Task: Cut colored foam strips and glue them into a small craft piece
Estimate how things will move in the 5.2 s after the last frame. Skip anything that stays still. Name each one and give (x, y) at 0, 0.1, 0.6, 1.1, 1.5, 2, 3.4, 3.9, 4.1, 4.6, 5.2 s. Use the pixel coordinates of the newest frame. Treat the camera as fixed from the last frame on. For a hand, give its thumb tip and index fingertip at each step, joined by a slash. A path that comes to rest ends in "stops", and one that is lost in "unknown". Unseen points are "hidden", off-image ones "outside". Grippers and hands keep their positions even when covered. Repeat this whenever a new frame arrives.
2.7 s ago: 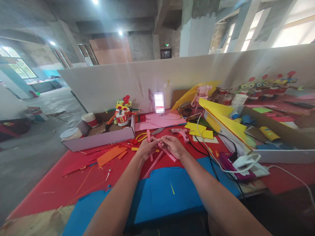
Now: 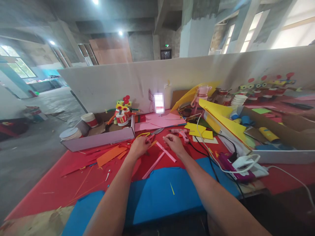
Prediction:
orange foam sheet: (111, 155) (111, 155) (111, 155) (111, 155) (111, 155) (111, 155) (111, 155) (127, 145) (133, 141) (151, 129) (163, 137)
yellow foam strips: (153, 144) (153, 140) (167, 139) (168, 138) (168, 142) (166, 140) (165, 141) (167, 142) (167, 141) (164, 154) (164, 154)
pink foam strip: (166, 151) (166, 151) (166, 151) (166, 151) (163, 149) (164, 153) (165, 154) (166, 154) (166, 154) (147, 152) (147, 152)
pink foam strip: (151, 138) (150, 136) (151, 135) (161, 145) (160, 143) (159, 142) (140, 141) stops
left hand: (150, 144)/(150, 147) (150, 141)/(150, 144) (156, 139)/(157, 141) (157, 145)/(161, 146) (158, 143)/(162, 142) (156, 146)/(156, 143) (128, 140)/(128, 140) (118, 146)/(124, 141) unknown
right hand: (163, 137)/(165, 141) (160, 140)/(162, 142) (163, 137)/(164, 139) (163, 138)/(165, 141) (160, 143)/(162, 143) (161, 138)/(162, 141) (158, 141)/(159, 145) (159, 141)/(158, 146) (159, 141)/(158, 145) (156, 141)/(157, 135) (165, 133)/(166, 134)

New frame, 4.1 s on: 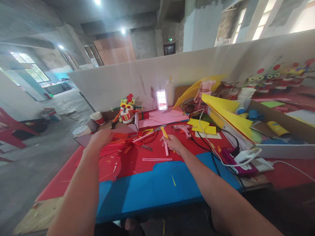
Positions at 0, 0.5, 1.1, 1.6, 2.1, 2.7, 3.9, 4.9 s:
orange foam sheet: (135, 137) (152, 125) (163, 132) (157, 132) (148, 137) (157, 149) (153, 147) (115, 145)
yellow foam strips: (165, 136) (162, 147) (162, 147) (162, 147) (162, 147) (158, 138) (158, 144) (165, 141)
pink foam strip: (166, 148) (149, 144) stops
right hand: (161, 137)/(161, 141) (158, 137)/(159, 131) (167, 129)/(168, 130) (168, 129)/(170, 135) (164, 136)/(168, 141) (160, 139)/(161, 136) (158, 143)/(161, 141) (160, 137)/(165, 137)

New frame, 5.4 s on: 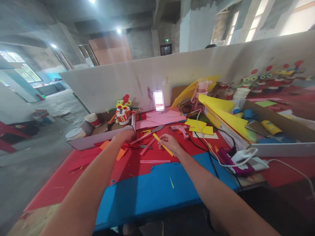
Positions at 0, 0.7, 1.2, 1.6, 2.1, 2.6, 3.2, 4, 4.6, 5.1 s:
orange foam strip: hidden (138, 136) (158, 141) (154, 146) (161, 145) (161, 145) (159, 144) (131, 132) (142, 134) (151, 139)
yellow foam strips: (163, 144) (165, 141) (166, 144) (167, 145) (164, 138) (164, 137) (164, 142) (164, 139) (164, 137) (159, 148)
pink foam strip: (148, 146) (148, 146) (148, 146) (148, 146) (148, 146) (148, 146) (148, 146) (148, 146) (148, 146) (157, 136)
right hand: (157, 140)/(160, 139) (158, 138)/(161, 135) (157, 135)/(156, 142) (157, 135)/(159, 142) (155, 139)/(156, 144) (158, 135)/(155, 144) (156, 138)/(155, 143) (157, 139)/(159, 140) (161, 139)/(160, 135) (158, 136)/(159, 138)

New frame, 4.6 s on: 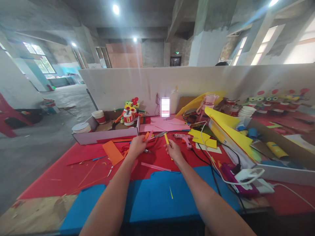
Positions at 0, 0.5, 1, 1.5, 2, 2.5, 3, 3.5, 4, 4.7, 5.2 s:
orange foam strip: (146, 137) (155, 142) (149, 140) (150, 139) (142, 136) (142, 135) (154, 138) (153, 138) (154, 139) stops
yellow foam strips: (168, 143) (163, 153) (163, 153) (163, 143) (165, 139) (171, 139) (174, 133) (176, 133) (179, 133) (173, 135) (174, 135)
pink foam strip: (152, 145) (165, 140) (157, 138) (158, 143) (163, 145) (173, 142) (174, 142) (165, 139) (166, 142) (164, 149) (162, 148)
pink foam strip: hidden hidden hidden hidden (147, 138) (153, 132) (169, 137) (174, 141) stops
left hand: (148, 140)/(146, 143) (157, 144)/(155, 147) (153, 141)/(152, 143) (157, 142)/(155, 145) (145, 140)/(143, 142) (150, 138)/(148, 140) (166, 144)/(162, 147) (165, 142)/(161, 146) (165, 145)/(160, 148) (166, 144)/(161, 148) (167, 146)/(161, 148)
right hand: (164, 144)/(163, 141) (162, 140)/(162, 143) (160, 143)/(163, 145) (162, 145)/(164, 143) (162, 142)/(163, 145) (166, 138)/(166, 141) (166, 138)/(166, 140) (168, 137)/(168, 139) (169, 136)/(173, 140) (166, 139)/(166, 140) (165, 140)/(167, 142)

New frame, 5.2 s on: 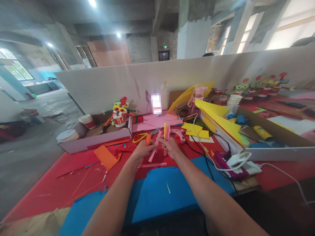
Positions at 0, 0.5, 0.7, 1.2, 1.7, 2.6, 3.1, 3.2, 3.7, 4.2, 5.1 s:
orange foam strip: (148, 140) (148, 141) (147, 141) (159, 157) (142, 138) (148, 144) (151, 148) (146, 140) stops
yellow foam strips: (165, 132) (170, 131) (173, 130) (173, 133) (163, 137) (126, 142) stops
pink foam strip: (153, 165) (153, 165) (153, 165) (155, 166) (146, 158) (145, 158) (144, 157) (144, 156) (153, 154) (154, 152) (151, 148)
pink foam strip: (155, 147) (159, 142) (162, 138) (164, 140) (162, 151) (165, 146) stops
pink foam strip: (167, 138) (172, 137) (174, 136) (174, 137) (165, 143) hidden hidden hidden hidden hidden hidden
left hand: (160, 144)/(155, 147) (159, 147)/(155, 151) (158, 147)/(155, 152) (157, 165)/(154, 166) (151, 141)/(150, 144) unknown
right hand: (157, 138)/(160, 140) (162, 134)/(164, 136) (164, 133)/(167, 134) (167, 132)/(169, 134) (157, 143)/(159, 144) (159, 138)/(162, 140) (159, 137)/(163, 140) (158, 137)/(161, 140) (157, 139)/(159, 141) (158, 138)/(160, 140) (158, 136)/(159, 140)

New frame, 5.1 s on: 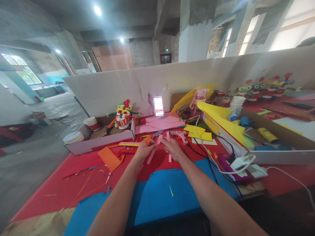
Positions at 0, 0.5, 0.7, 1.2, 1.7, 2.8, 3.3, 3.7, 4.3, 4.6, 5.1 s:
orange foam strip: (148, 140) (145, 140) (147, 141) (134, 140) (151, 147) (165, 144) (156, 154) (155, 149) (152, 149) (154, 151) (154, 152)
pink foam strip: (154, 150) (166, 151) (169, 159) (135, 155) stops
pink foam strip: (169, 146) (167, 152) (167, 157) (155, 142) (169, 149) (177, 137) (169, 142) (171, 145) (163, 153) (170, 157) (170, 157)
pink hot glue gun: (180, 135) (180, 135) (180, 135) (180, 135) (180, 135) (180, 135) (180, 135) (180, 135) (180, 135) (178, 135) (180, 128)
left hand: (157, 144)/(154, 146) (154, 141)/(154, 144) (160, 144)/(159, 145) (144, 133)/(141, 137) (155, 135)/(158, 139) (166, 148)/(165, 152) (165, 145)/(162, 150) (162, 144)/(161, 146) (158, 139)/(156, 141) (160, 140)/(157, 144) (161, 142)/(158, 145)
right hand: (161, 138)/(161, 142) (159, 139)/(155, 147) (156, 144)/(155, 152) (167, 133)/(165, 142) (160, 139)/(163, 143) (170, 130)/(171, 135) (161, 138)/(164, 142) (166, 134)/(165, 138) (158, 152)/(161, 154) (180, 135)/(181, 134) (181, 136)/(181, 131)

